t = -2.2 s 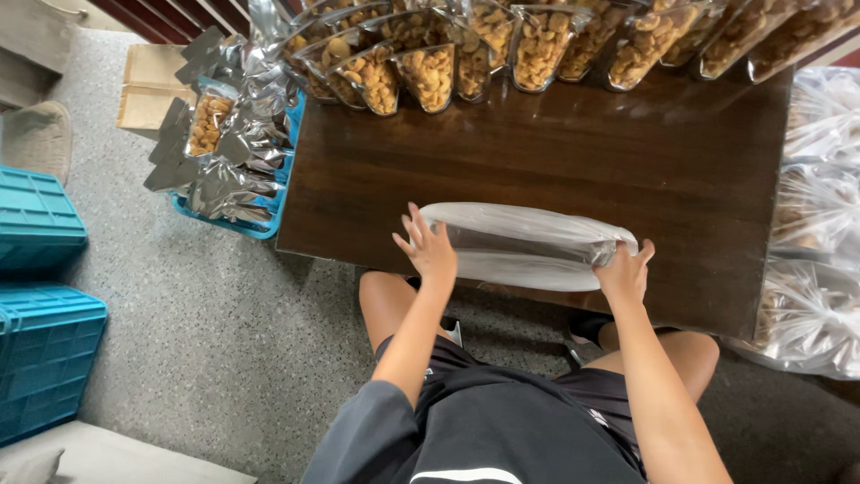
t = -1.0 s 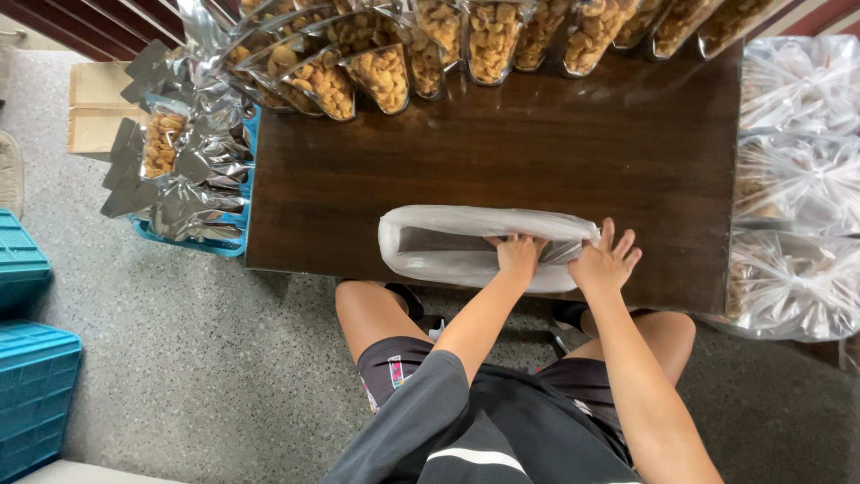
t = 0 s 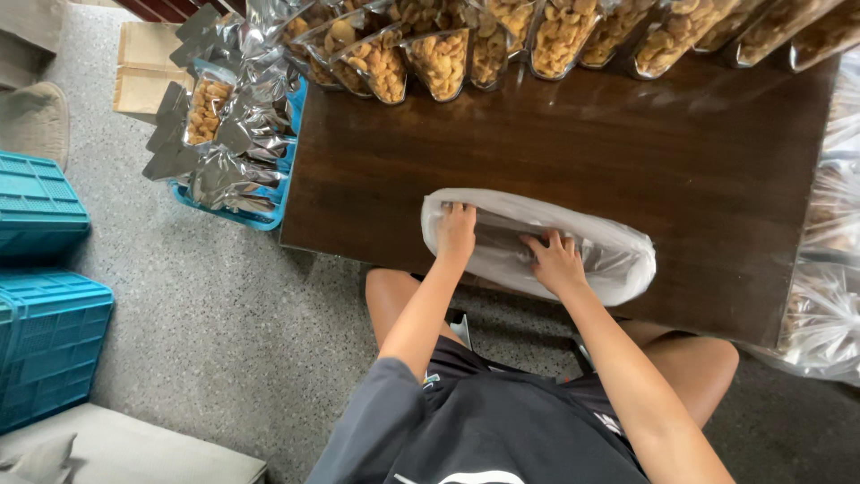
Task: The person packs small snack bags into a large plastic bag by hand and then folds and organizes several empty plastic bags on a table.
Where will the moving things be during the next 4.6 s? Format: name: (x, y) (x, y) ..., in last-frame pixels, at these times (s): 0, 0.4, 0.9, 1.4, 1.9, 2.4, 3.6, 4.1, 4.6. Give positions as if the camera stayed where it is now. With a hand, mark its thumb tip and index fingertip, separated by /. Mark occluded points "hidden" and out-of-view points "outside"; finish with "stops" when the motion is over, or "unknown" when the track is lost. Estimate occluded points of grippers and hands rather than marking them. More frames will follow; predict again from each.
large translucent white plastic bag: (537, 246) (554, 255) (550, 260) (543, 254) (546, 244) (551, 250) (542, 231) (553, 230) (565, 237)
left hand: (466, 226)/(470, 206) (425, 211)/(431, 206) (437, 223)/(444, 221) (480, 231)/(485, 216) (483, 219)/(489, 192) (490, 257)/(494, 216) (624, 224)/(615, 215) (636, 231)/(632, 210) (537, 208)/(540, 200)
right hand: (537, 267)/(524, 237) (498, 250)/(495, 221) (493, 266)/(487, 232) (502, 257)/(504, 226) (503, 268)/(513, 213) (525, 239)/(547, 205) (578, 291)/(583, 289) (591, 283)/(596, 254) (589, 270)/(587, 262)

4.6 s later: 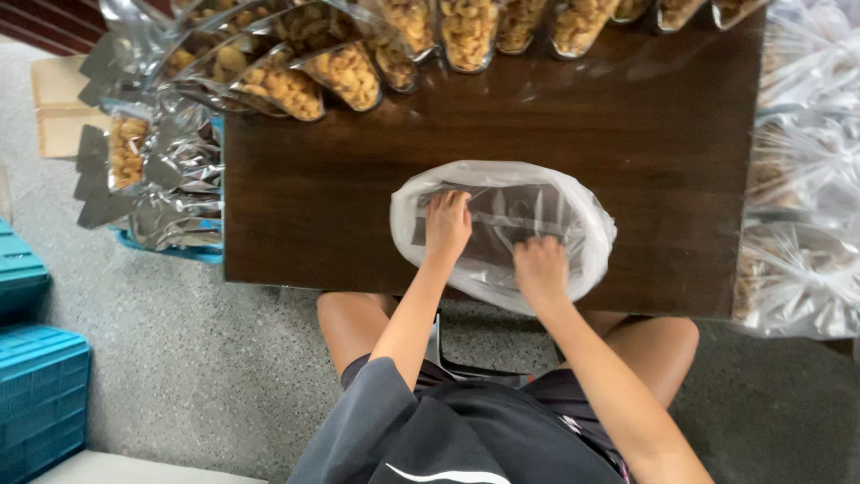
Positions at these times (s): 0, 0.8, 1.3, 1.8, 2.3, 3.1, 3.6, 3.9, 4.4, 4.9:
large translucent white plastic bag: (501, 235) (493, 230) (491, 236) (479, 230) (489, 234) (469, 235) (490, 225) (485, 224) (485, 234) (485, 234)
clear and silver snack pouch: (345, 75) (345, 75) (345, 75) (345, 75) (343, 74) (499, 250) (506, 230) (501, 227) (507, 239) (507, 239)
clear and silver snack pouch: (394, 60) (394, 60) (394, 60) (394, 60) (394, 60) (394, 60) (394, 60) (394, 60) (386, 50) (419, 136)
left hand: (469, 211)/(470, 202) (427, 241)/(406, 216) (418, 273)/(389, 235) (395, 223)/(353, 203) (336, 68)/(314, 33) (471, 199)/(457, 170) (459, 257)/(467, 226) (457, 249)/(463, 222) (382, 29)/(388, 70) (425, 133)/(439, 150)
right hand: (528, 266)/(525, 258) (498, 235)/(502, 208) (438, 249)/(428, 215) (443, 241)/(445, 208) (463, 242)/(470, 206) (494, 269)/(512, 228) (496, 233)/(514, 201) (500, 229)/(521, 200) (502, 247)/(524, 215) (445, 216)/(488, 165)

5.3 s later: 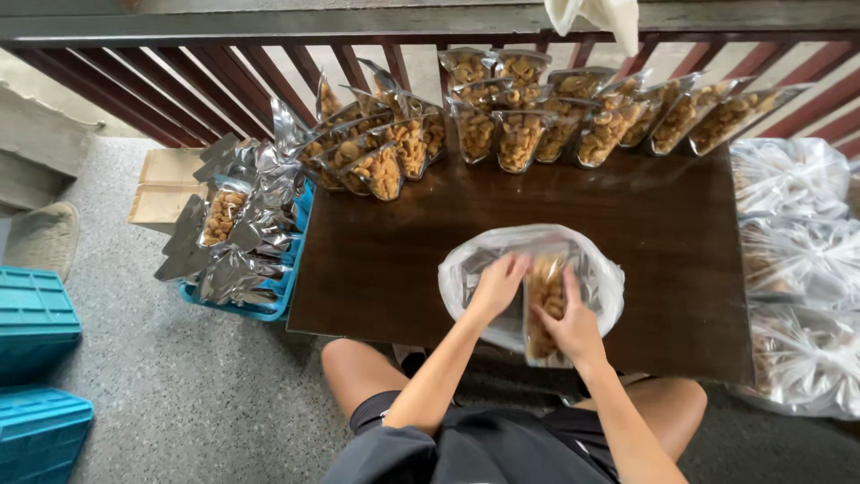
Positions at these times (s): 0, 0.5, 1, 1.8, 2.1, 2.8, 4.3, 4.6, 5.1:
large translucent white plastic bag: (531, 286) (538, 279) (528, 289) (528, 289) (533, 289) (526, 284) (533, 272) (547, 283) (548, 279)
clear and silver snack pouch: (546, 307) (529, 281) (518, 287) (544, 276) stops
clear and silver snack pouch: (376, 172) (376, 172) (375, 166) (506, 295) (513, 303) (500, 288) hidden (510, 272) (510, 272)
clear and silver snack pouch: (351, 163) (351, 163) (351, 163) (351, 163) (351, 163) (351, 163) (496, 274) (509, 311) (498, 282)
left hand: (523, 263)/(523, 266) (504, 332)/(506, 314) (363, 167)/(358, 149) (470, 246)/(475, 230) (498, 317)/(489, 290) (478, 310)/(465, 272) (468, 219)/(474, 209) (482, 300)/(463, 261) (480, 310)/(471, 268)
right hand: (534, 308)/(573, 263) (524, 278)/(556, 251) (502, 299)/(514, 280) (495, 325)/(527, 276) (502, 318)/(524, 282) (497, 296)/(518, 265) (486, 295)/(525, 252) (502, 310)/(515, 285) (492, 277)/(502, 255)

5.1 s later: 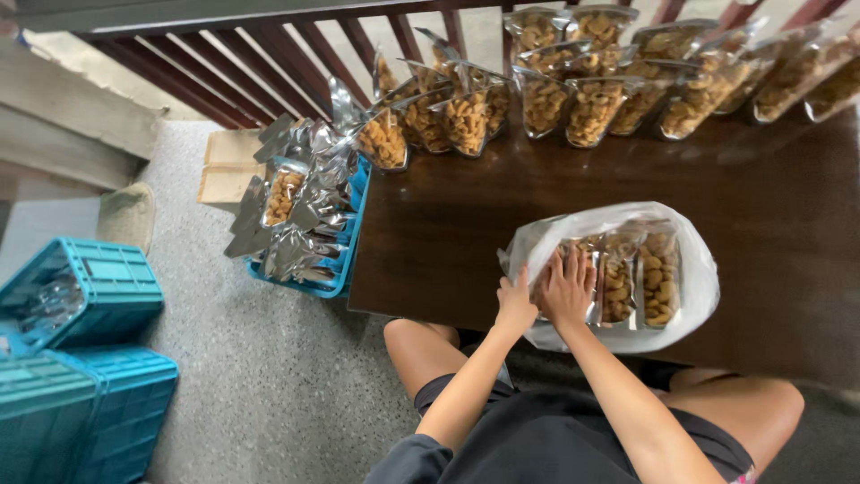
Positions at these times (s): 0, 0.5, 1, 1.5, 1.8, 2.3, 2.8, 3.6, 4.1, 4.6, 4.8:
large translucent white plastic bag: (611, 277) (597, 278) (597, 278) (597, 278) (597, 278) (600, 276) (595, 263) (596, 272) (589, 272) stops
clear and silver snack pouch: (552, 278) (538, 267) stops
clear and silver snack pouch: (383, 138) (383, 138) (371, 145) (426, 191) (555, 289) (549, 300) (526, 268) (519, 268) (513, 267) stops
left hand: (531, 307)/(522, 262) (413, 208)/(404, 194) (346, 147)/(344, 145) (384, 177)/(382, 172) (510, 225)/(511, 228) (518, 295)/(496, 272) (497, 287)/(491, 278) (461, 260)/(462, 259) (489, 244)/(494, 227) (481, 238)/(484, 234) (482, 229)/(480, 227)
right hand: (546, 272)/(556, 249) (492, 219)/(489, 203) (368, 121)/(365, 116) (438, 184)/(450, 140) (553, 316)/(601, 266) (547, 304)/(555, 280) (510, 268)/(522, 263) (509, 282)/(529, 251) (509, 292)/(511, 260) (506, 292)/(510, 261) (509, 284)/(514, 259)

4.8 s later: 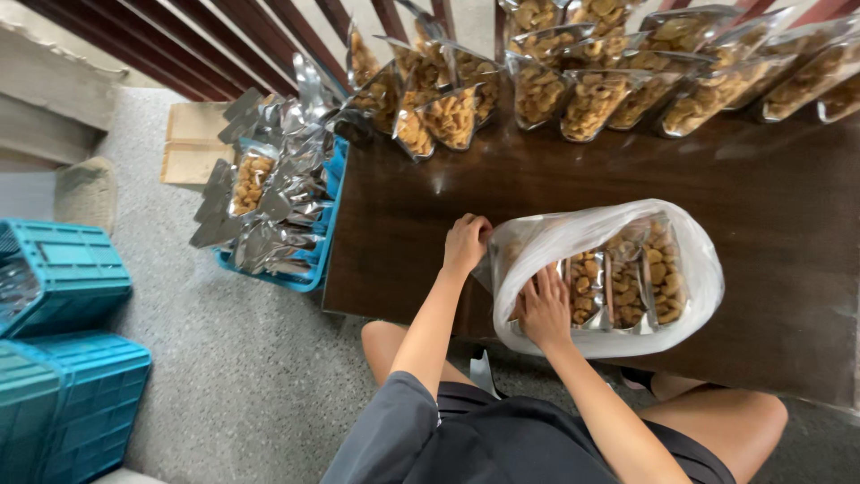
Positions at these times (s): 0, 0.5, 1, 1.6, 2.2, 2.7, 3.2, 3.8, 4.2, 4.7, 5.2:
large translucent white plastic bag: (603, 278) (599, 282) (596, 277) (597, 274) (604, 271) (612, 260) (601, 256) (578, 268) (590, 279) (584, 277) (591, 282)
left hand: (488, 234)/(486, 231) (475, 247)/(482, 236) (463, 272)/(467, 269) (497, 313)/(499, 317) (486, 288)/(483, 288) (582, 293)/(617, 272) (630, 299)/(646, 268) (636, 323)/(644, 306) (637, 324)/(659, 299) (640, 316)/(641, 296) (654, 310)/(662, 287)
right hand: (516, 297)/(522, 270) (517, 299)/(529, 272) (518, 290)/(529, 276) (516, 304)/(518, 271) (556, 288)/(570, 258) (695, 323)/(700, 303) (673, 333)/(657, 303) (674, 272)/(672, 269) (681, 253)/(678, 236) (688, 236)/(677, 229) (822, 252)/(786, 245)

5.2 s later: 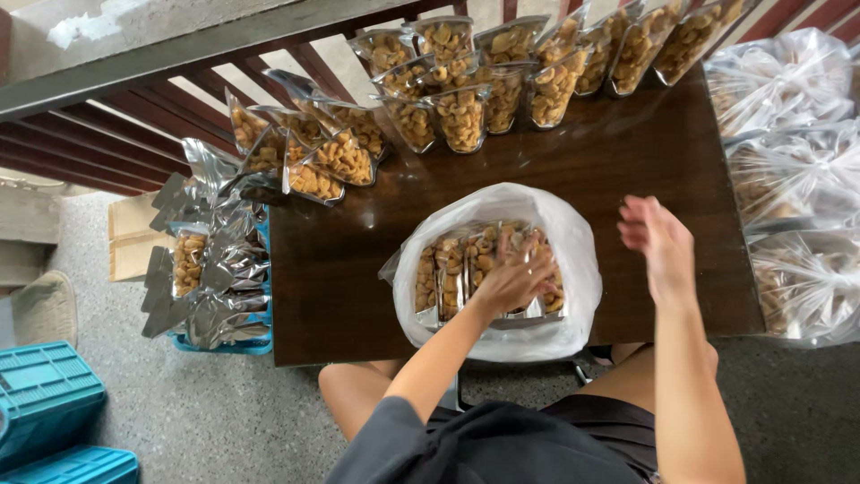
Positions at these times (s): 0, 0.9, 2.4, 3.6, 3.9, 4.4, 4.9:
left hand: (553, 286)/(556, 263) (369, 258)/(383, 262) (411, 304)/(411, 301) (399, 247)/(409, 250) (407, 246)/(398, 239) (388, 238)/(389, 244) (388, 251)/(392, 278)
right hand: (649, 203)/(629, 203) (649, 227)/(643, 228) (612, 274)/(603, 272) (626, 243)/(611, 246) (582, 253)/(595, 242) (616, 221)/(615, 220) (590, 223)/(583, 233)

